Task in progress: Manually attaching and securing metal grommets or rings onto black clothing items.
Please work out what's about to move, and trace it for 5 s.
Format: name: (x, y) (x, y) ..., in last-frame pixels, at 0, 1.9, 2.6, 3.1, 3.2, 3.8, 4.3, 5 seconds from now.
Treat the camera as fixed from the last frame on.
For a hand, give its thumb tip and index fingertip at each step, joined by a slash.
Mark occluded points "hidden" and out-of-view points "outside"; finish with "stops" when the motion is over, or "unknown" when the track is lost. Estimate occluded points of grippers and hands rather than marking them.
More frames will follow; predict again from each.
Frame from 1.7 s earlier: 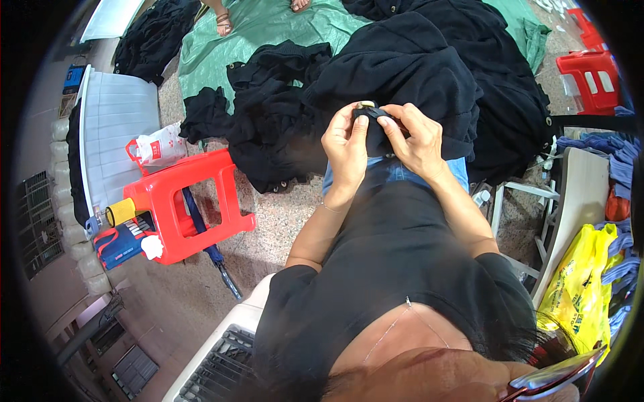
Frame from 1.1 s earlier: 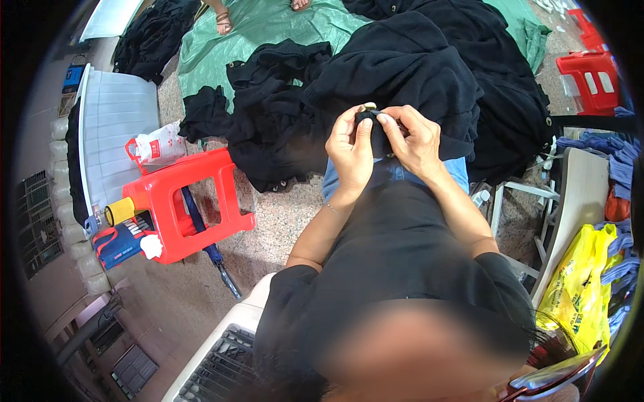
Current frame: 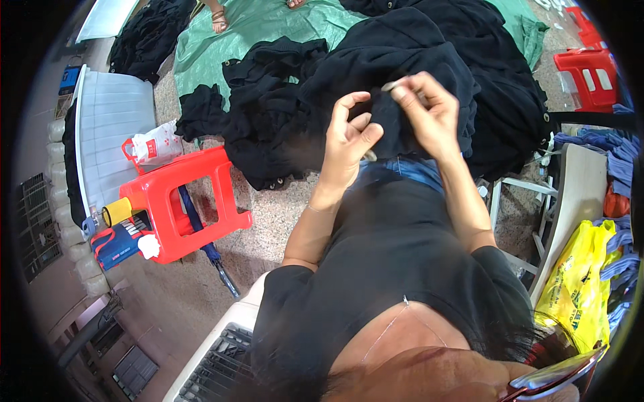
black buttoned cardigan: (394, 70) (405, 74) (404, 74) (404, 75) (404, 75) (400, 71) (409, 86) (405, 68)
small metal thread snips: hidden (390, 111) (388, 111) (387, 111) (387, 111) (430, 97) (464, 51) (410, 91)
left hand: (381, 128)/(372, 104) (381, 114)/(375, 103) (382, 115)/(377, 105) (382, 116)/(376, 105) (382, 116)/(375, 105) (402, 145)/(389, 109) (388, 115)/(391, 100) (384, 110)/(383, 96)
right hand: (394, 95)/(392, 87) (394, 117)/(399, 109) (390, 118)/(397, 110) (391, 117)/(394, 114) (391, 116)/(395, 113) (410, 91)/(412, 86) (452, 48)/(455, 37) (394, 94)/(393, 90)

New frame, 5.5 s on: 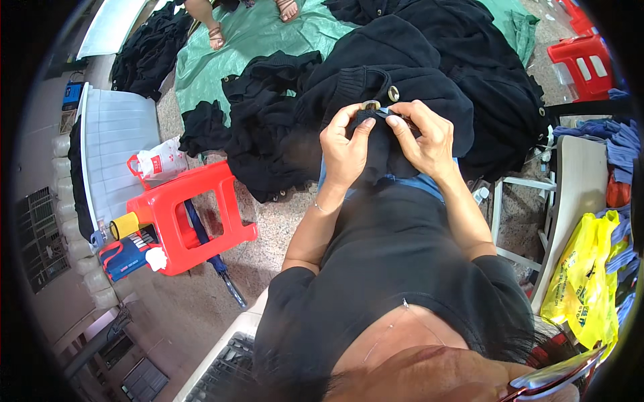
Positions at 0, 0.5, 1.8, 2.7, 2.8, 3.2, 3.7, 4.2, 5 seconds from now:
small metal thread snips: (389, 113) (389, 116) hidden (403, 126) (407, 122) (415, 118) (392, 119) (392, 121) (408, 118)
left hand: (372, 118)/(368, 106) (376, 122)/(372, 110) (376, 123)/(374, 112) (385, 128)/(385, 117) (386, 129)/(384, 118) (386, 126)/(384, 111) (377, 121)/(374, 109) unknown
right hand: (390, 119)/(395, 110) (388, 120)/(393, 114) (401, 108)/(400, 97) (407, 127)/(397, 110) (404, 121)/(397, 108) (393, 117)/(390, 110) (395, 123)/(400, 118) (390, 124)/(395, 119) (401, 118)/(403, 114)

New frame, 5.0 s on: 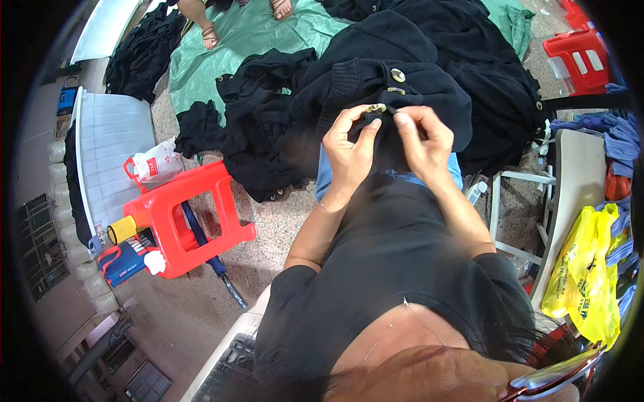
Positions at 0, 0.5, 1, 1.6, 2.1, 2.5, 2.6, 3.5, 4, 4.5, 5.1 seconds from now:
small metal thread snips: (406, 114) (417, 112) (407, 117) (411, 111) (405, 107) (390, 120) (390, 120) (389, 122) (450, 101) (416, 117) (404, 113)
left hand: (377, 120)/(372, 107) (391, 125)/(384, 110) (374, 123)/(378, 113) (390, 129)/(385, 108) (377, 122)/(373, 109) (377, 123)/(373, 110) (378, 123)/(374, 110) (379, 124)/(377, 112) (395, 147)/(387, 131) (381, 125)/(377, 114) (379, 125)/(372, 101)
right hand: (399, 114)/(401, 110) (401, 105)/(401, 97) (412, 114)/(403, 96) (392, 113)/(390, 109) (401, 114)/(402, 103) (395, 125)/(398, 119) (394, 124)/(398, 118) (392, 126)/(398, 118) (424, 92)/(429, 86) (410, 111)/(402, 97) (385, 112)/(387, 106)

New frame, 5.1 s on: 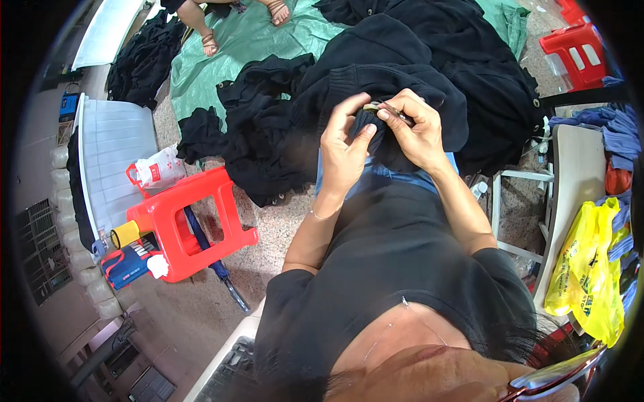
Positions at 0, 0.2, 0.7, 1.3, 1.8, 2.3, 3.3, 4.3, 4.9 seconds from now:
black buttoned cardigan: (382, 76) (382, 77) (382, 78) (382, 79) (383, 79) (383, 79) (383, 79) (384, 80) (387, 91)
small metal thread snips: (399, 115) (403, 116) (398, 123) (397, 110) (384, 121) (384, 122) (386, 122) (388, 119) hidden
left hand: (376, 127)/(368, 104) (374, 125)/(370, 108) (364, 120)/(370, 109) (375, 129)/(370, 112) (376, 127)/(372, 111) (378, 127)/(373, 111) (379, 127)/(374, 111) (380, 129)/(376, 113) (353, 133)/(358, 124)
right hand: (381, 114)/(382, 109) (381, 114)/(380, 109) (382, 120)/(382, 112) (383, 114)/(379, 113) (388, 126)/(392, 117) (387, 127)/(391, 117) (391, 127)/(395, 118) (395, 122)/(393, 116) (451, 101)/(445, 94)

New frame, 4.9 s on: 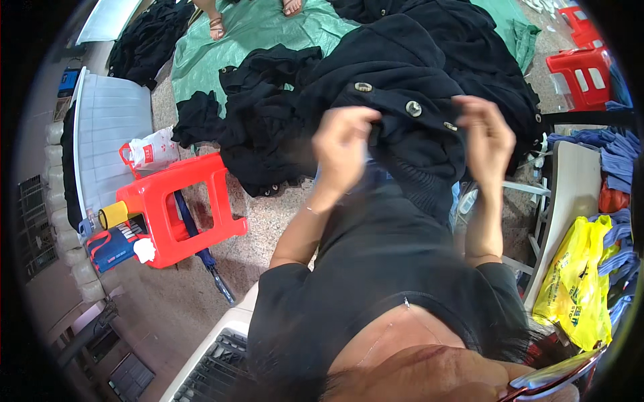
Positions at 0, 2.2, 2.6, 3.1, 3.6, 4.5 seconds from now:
black buttoned cardigan: (397, 90) (417, 70) (449, 59) (487, 85) stops
small metal thread snips: hidden hidden hidden hidden (436, 126) (446, 145)
left hand: (360, 129)/(367, 120) outside outside (494, 47)/(503, 58) (219, 258)/(237, 267) (287, 71)/(289, 63)
right hand: (462, 107)/(456, 100) (510, 143)/(513, 135) (501, 179)/(513, 169) (442, 149)/(448, 136) (424, 115)/(420, 107) (435, 131)/(429, 129)

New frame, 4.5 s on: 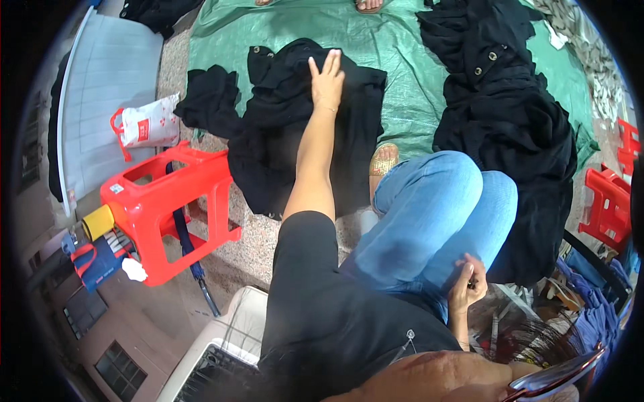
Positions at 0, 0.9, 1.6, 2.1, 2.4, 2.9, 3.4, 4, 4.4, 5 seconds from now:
black buttoned cardigan: (307, 116) (334, 264) (334, 281) (284, 187) (377, 191) (445, 195) (450, 217) (461, 229) stops
small metal thread snips: (470, 281) (441, 273) hidden hidden hidden (479, 285) (459, 279) (417, 264) stops
left hand: (333, 81)/(339, 72) (204, 273)/(232, 270) (368, 297)/(379, 267) unknown
right hand: (468, 263)/(465, 254) (427, 257)/(429, 251) (364, 310)/(373, 300) (397, 208)/(422, 194) unknown

